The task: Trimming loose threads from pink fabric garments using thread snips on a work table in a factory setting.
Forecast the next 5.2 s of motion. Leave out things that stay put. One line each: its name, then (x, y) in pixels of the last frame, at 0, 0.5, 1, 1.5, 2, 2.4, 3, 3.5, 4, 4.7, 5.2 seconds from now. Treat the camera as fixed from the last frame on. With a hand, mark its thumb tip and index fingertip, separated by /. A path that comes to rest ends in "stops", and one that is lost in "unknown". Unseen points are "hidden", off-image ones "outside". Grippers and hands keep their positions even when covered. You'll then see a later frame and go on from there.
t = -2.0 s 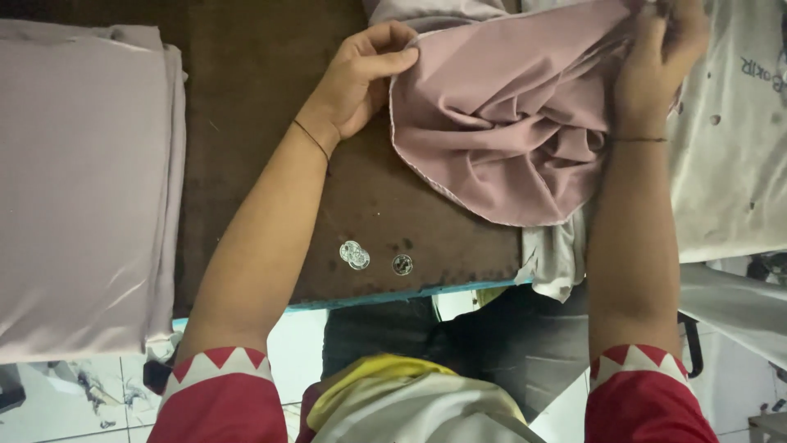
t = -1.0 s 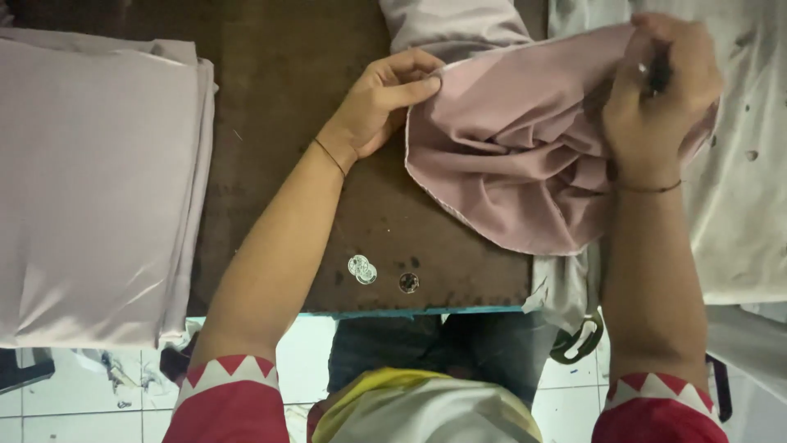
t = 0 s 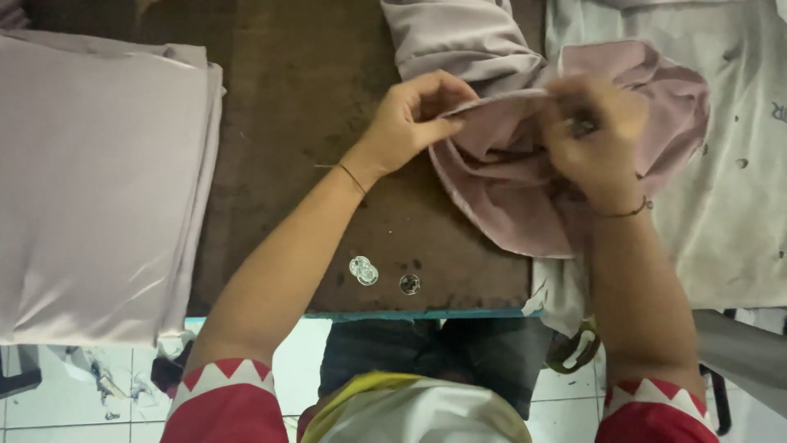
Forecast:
pink satin garment: (523, 135) (538, 124) (528, 113) (536, 98) (523, 96) (511, 99) (518, 107) (501, 112) (496, 118) stops
metal thread snips: (580, 124) (636, 92) (565, 133) (525, 161) (482, 206) (448, 211) (443, 232) (444, 215) (423, 254) (427, 246) (429, 243)
left hand: (467, 122)/(473, 104) (451, 97)/(456, 97) (452, 87)/(456, 86) (403, 59)/(406, 55) (372, 52)/(381, 50) (373, 46)/(383, 49) (409, 58)/(398, 56) (394, 76)/(393, 72) (422, 86)/(389, 36) (400, 114)/(374, 90) (394, 72)/(393, 56)
right hand: (551, 95)/(547, 94) (603, 50)/(611, 78) (559, 113)/(529, 99) (518, 160)/(493, 158) (478, 219)/(458, 196) (450, 197)/(429, 186) (452, 226)/(431, 220) (431, 229)/(430, 196) (432, 253)/(404, 221) (440, 230)/(407, 212) (448, 231)/(403, 205)

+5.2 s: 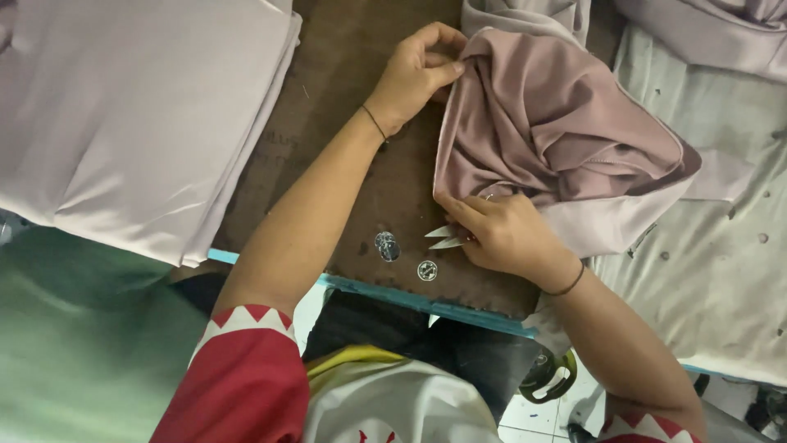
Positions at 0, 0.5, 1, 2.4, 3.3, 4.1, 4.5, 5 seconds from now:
pink satin garment: (547, 129) (545, 128) (533, 136) (579, 129) (560, 113) stops
metal thread snips: (453, 236) (453, 238) (669, 170) outside (581, 171) (562, 160) (550, 156) (555, 155)
left hand: (464, 66)/(467, 51) (453, 49)/(455, 32) (456, 49)/(461, 36) (528, 151)/(530, 150) (537, 150)/(552, 145) (521, 139)/(528, 140) stops
right hand: (472, 230)/(438, 194) (463, 224)/(438, 196) (629, 146)/(635, 163) (768, 109)/(770, 125) (550, 159)/(546, 150) (551, 150)/(538, 153) (543, 156)/(536, 156) (544, 152)/(536, 154)

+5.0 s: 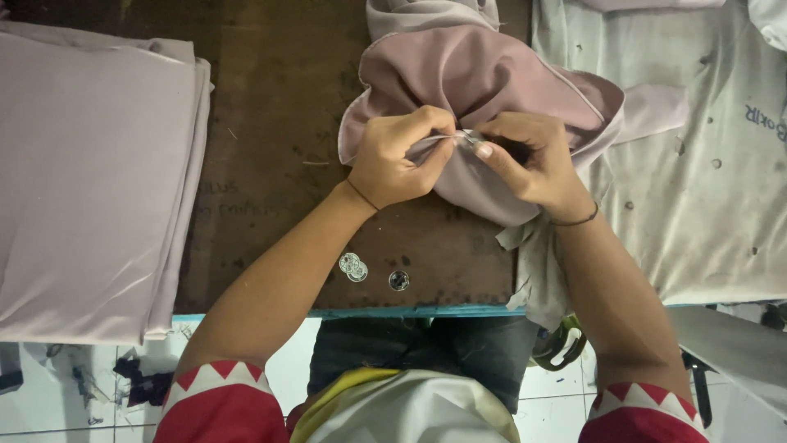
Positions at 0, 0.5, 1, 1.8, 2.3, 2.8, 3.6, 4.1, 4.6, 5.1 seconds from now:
pink satin garment: (473, 101) (473, 99) (472, 96) (484, 98) (456, 106) (436, 90) (432, 79) stops
metal thread snips: (484, 141) (482, 141) (481, 141) (703, 90) (568, 140) (576, 124) (533, 131) (504, 137) stops
left hand: (450, 131)/(455, 138) (453, 133)/(456, 137) (454, 131)/(454, 136) (404, 115)/(388, 127) (369, 88)/(370, 51) (489, 171)/(498, 143) (465, 116)/(470, 113) (473, 134)/(482, 135) stops
right hand: (472, 142)/(468, 145) (472, 138)/(471, 145) (472, 140)/(471, 149) (668, 72)/(659, 60) (528, 157)/(526, 141) (537, 154)/(537, 145) (500, 138)/(509, 99) (491, 148)/(508, 122) (497, 142)/(509, 122) (498, 144)/(507, 127)

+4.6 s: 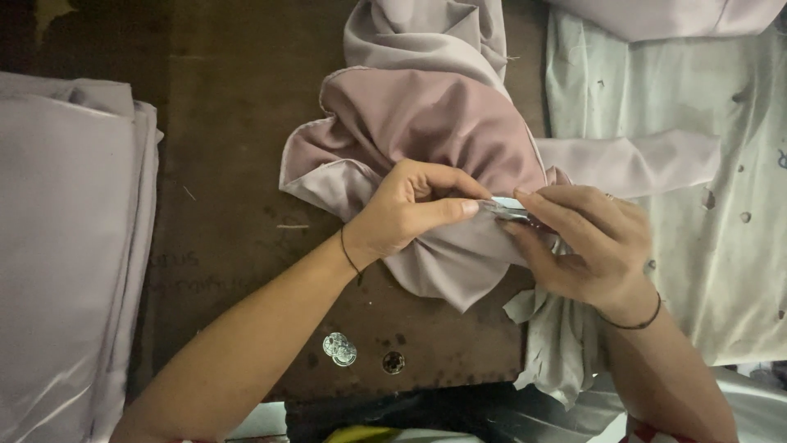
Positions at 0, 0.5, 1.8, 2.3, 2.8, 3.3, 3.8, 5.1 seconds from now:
pink satin garment: (430, 145) (430, 145) (430, 146) (431, 151) (435, 166) (429, 140) (409, 148) (475, 309)
metal thread snips: (514, 212) (514, 210) (515, 216) (639, 194) (665, 124) (746, 147) (701, 140) hidden
left hand: (475, 208)/(491, 204) (474, 206)/(491, 204) (476, 210)/(490, 210) (482, 224)/(494, 230) (505, 362)/(489, 356) (555, 337)/(566, 279) (387, 228)/(368, 229) (722, 27)/outside
right hand: (509, 217)/(524, 198) (510, 219)/(522, 203) (512, 221)/(522, 206) (605, 163)/(610, 156) (641, 100)/(663, 84) (739, 117)/(719, 150) (674, 127)/(672, 155) unknown

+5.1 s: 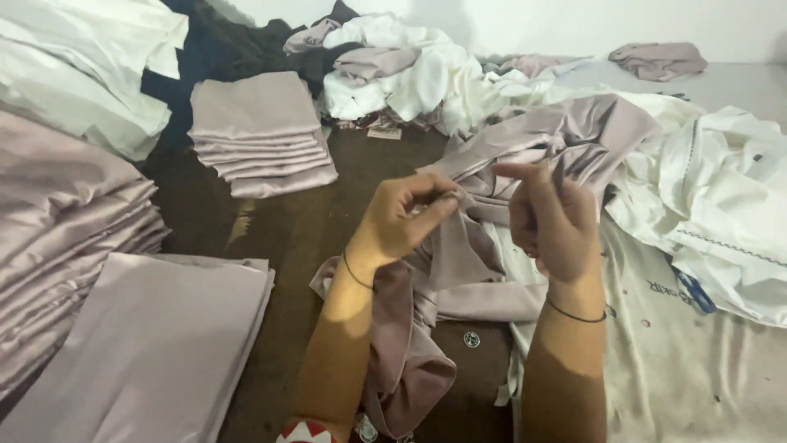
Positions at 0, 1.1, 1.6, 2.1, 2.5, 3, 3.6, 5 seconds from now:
pink satin garment: (424, 295) (433, 303) (414, 296) (430, 301) (440, 302) (433, 304) (438, 306) (447, 298)
metal thread snips: (557, 178) (593, 194) (485, 203) (501, 213) (499, 214) (494, 213) (502, 217) (496, 209)
left hand: (454, 205)/(463, 200) (488, 225)/(496, 217) (455, 204)/(461, 196) (479, 218)/(488, 208) (474, 217)/(482, 209) (473, 216)/(483, 210) (478, 218)/(486, 208) (476, 203)/(483, 192)
right hand: (540, 163)/(498, 176) (579, 183)/(537, 176) (507, 218)/(487, 209) (519, 222)/(503, 216) (514, 220)/(486, 224) (509, 222)/(490, 222) (516, 227)/(500, 218) (485, 220)/(496, 200)

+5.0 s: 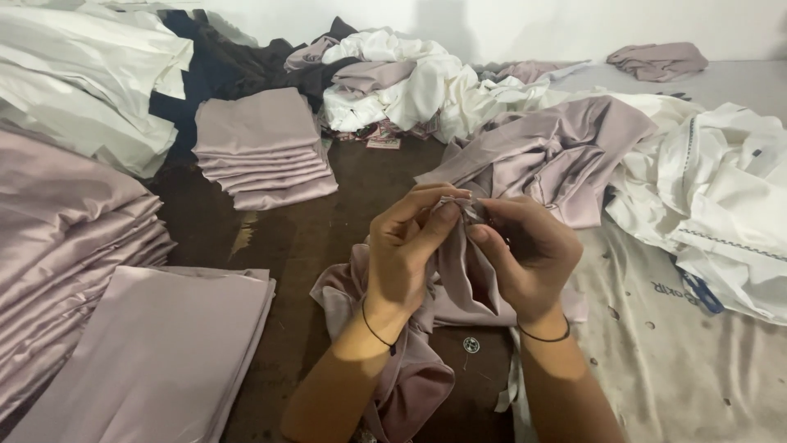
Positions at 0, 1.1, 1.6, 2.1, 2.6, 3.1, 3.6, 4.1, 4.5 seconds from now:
pink satin garment: (433, 302) (434, 302) (434, 302) (428, 304) (421, 321) stops
metal thread snips: (480, 212) (490, 208) (485, 207) (488, 208) (498, 228) stops
left hand: (457, 206)/(464, 196) (456, 202)/(458, 193) (459, 204)/(461, 193) (452, 202)/(458, 200) (471, 226)/(471, 226) stops
right hand: (469, 224)/(480, 203) (470, 213)/(491, 197) (475, 208)/(494, 197) (485, 222)/(490, 213) (494, 234)/(495, 225) stops

